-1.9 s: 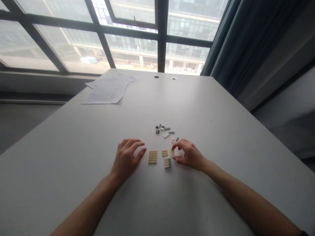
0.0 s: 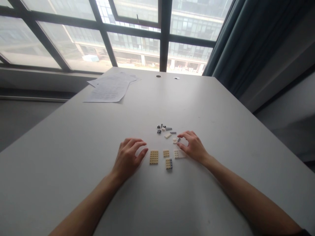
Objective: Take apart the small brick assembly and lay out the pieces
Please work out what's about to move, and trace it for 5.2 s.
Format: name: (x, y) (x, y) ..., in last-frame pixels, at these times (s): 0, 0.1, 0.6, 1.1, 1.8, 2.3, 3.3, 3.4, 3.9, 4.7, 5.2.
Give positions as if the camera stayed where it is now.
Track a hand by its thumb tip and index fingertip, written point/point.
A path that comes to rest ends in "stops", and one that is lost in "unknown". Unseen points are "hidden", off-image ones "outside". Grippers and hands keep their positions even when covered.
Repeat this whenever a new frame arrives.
narrow white plate: (168, 136) (168, 136) (166, 135) (177, 151) (187, 167) (186, 166) (188, 164) (188, 164) (188, 169) stops
long gray plate: (169, 128) (169, 128) (169, 128) (169, 128) (169, 128) (169, 128) (183, 154) (185, 158) (182, 170) stops
left hand: (146, 148)/(146, 145) (146, 148)/(146, 145) (146, 148)/(146, 145) (146, 148)/(146, 145) (146, 148)/(146, 145) (164, 133)/(166, 129) (181, 152)/(181, 151) (180, 164)/(182, 164) (180, 171)/(177, 167) (181, 168)/(183, 166) (159, 154)/(161, 152)
right hand: (179, 143)/(177, 138) (175, 140)/(175, 135) (166, 137)/(167, 135) (179, 153)/(177, 148) (190, 170)/(188, 167) (187, 170)/(187, 167) (190, 166)/(189, 163) (190, 166)/(190, 164) (191, 171)/(188, 167) (190, 172)/(188, 167) (188, 175)/(184, 163)

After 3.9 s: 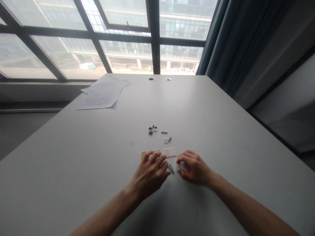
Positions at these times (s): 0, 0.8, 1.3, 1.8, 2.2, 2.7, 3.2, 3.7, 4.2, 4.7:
long gray plate: (171, 168) (175, 168) (174, 168) (176, 163) (175, 163) (175, 163) stops
left hand: (169, 170)/(167, 166) (171, 167)/(173, 165) (148, 155)/(150, 152) (143, 155)/(144, 153) (143, 155)/(144, 154) (175, 187)/(175, 170) (176, 187)/(177, 167) (175, 185)/(177, 167) (147, 137)/(147, 132) (151, 134)/(151, 132)
right hand: (181, 169)/(178, 165) (180, 171)/(177, 166) (178, 173)/(175, 162) (178, 167)/(177, 161) (178, 167)/(176, 160) (181, 167)/(179, 160) (179, 167)/(178, 161) (178, 167)/(177, 158) (180, 162)/(178, 156) (181, 161)/(178, 156)

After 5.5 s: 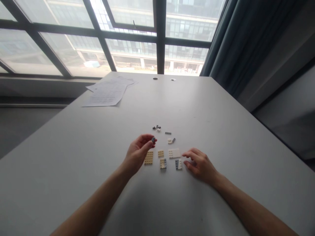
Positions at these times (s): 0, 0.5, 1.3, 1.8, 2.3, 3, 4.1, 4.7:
black square brick: (154, 140) (155, 149) (173, 179) stops
thin gray plate: (168, 133) (168, 133) (168, 133) (168, 133) (168, 133) (169, 132) (174, 163) (171, 166)
left hand: (153, 143)/(153, 137) (155, 151)/(156, 147) (167, 176)/(166, 175) (155, 164)/(157, 163) (148, 157)/(149, 154) (149, 157)/(150, 155) (154, 161)/(156, 159) (172, 183)/(172, 168)
right hand: (186, 161)/(182, 158) (187, 161)/(183, 157) (173, 184)/(176, 176) (175, 181)/(172, 178) (182, 154)/(180, 152) (171, 132)/(169, 133) (176, 163)/(174, 161) (180, 161)/(178, 160)

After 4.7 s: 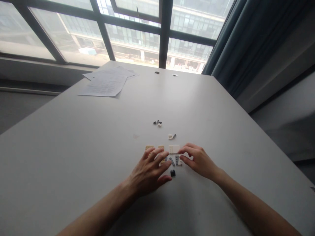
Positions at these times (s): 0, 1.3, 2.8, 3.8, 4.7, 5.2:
small dark gray piece: (155, 123) (155, 123) (147, 131) (147, 131) (187, 187) (185, 182)
small dark gray piece: (160, 123) (160, 123) (160, 123) (160, 123) (164, 123) (191, 165)
left hand: (171, 178)/(172, 163) (158, 152)/(158, 145) (148, 129)/(147, 130) (150, 132)/(146, 129) (186, 185)/(183, 189) (185, 180)/(181, 183)
right hand: (181, 157)/(178, 156) (191, 150)/(188, 146) (171, 126)/(166, 121) (163, 123)/(158, 122) (165, 122)/(162, 123) (195, 165)/(190, 168)

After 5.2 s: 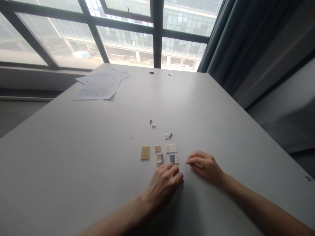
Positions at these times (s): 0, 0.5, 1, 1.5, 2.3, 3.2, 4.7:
small dark gray piece: (183, 181) (181, 173) (182, 174) (182, 173) (181, 172) (178, 173) (176, 173)
small dark gray piece: (187, 163) (189, 171) (189, 172) (187, 172) (185, 173) (181, 172) (179, 173)
left hand: (182, 178)/(179, 182) (179, 176)/(179, 177) (182, 175)/(179, 176) (181, 175)/(179, 175) (162, 155)/(161, 154) (141, 150)/(140, 152) (140, 150)/(141, 152)
right hand: (192, 163)/(187, 166) (194, 173)/(188, 173) (191, 171)/(188, 173) (189, 174)/(188, 170) (185, 177)/(185, 171) (180, 175)/(178, 172) (183, 162)/(181, 158)

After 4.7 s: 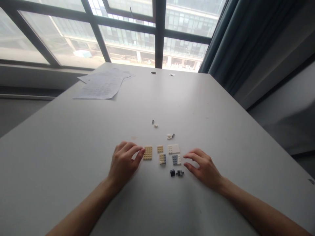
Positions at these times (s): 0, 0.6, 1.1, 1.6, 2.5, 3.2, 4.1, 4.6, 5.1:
short gray plate: (173, 136) (173, 135) (184, 152) (187, 159) stops
short gray plate: (153, 122) (153, 122) (153, 122) (153, 122) (153, 119) (179, 133) (188, 159) stops
right hand: (186, 162)/(183, 158) (175, 136)/(172, 137) (189, 153)/(183, 154) (189, 161)/(187, 156) (151, 121)/(152, 119) (181, 136)/(178, 135) (190, 160)/(187, 157) (189, 161)/(185, 153) (187, 162)/(183, 157)

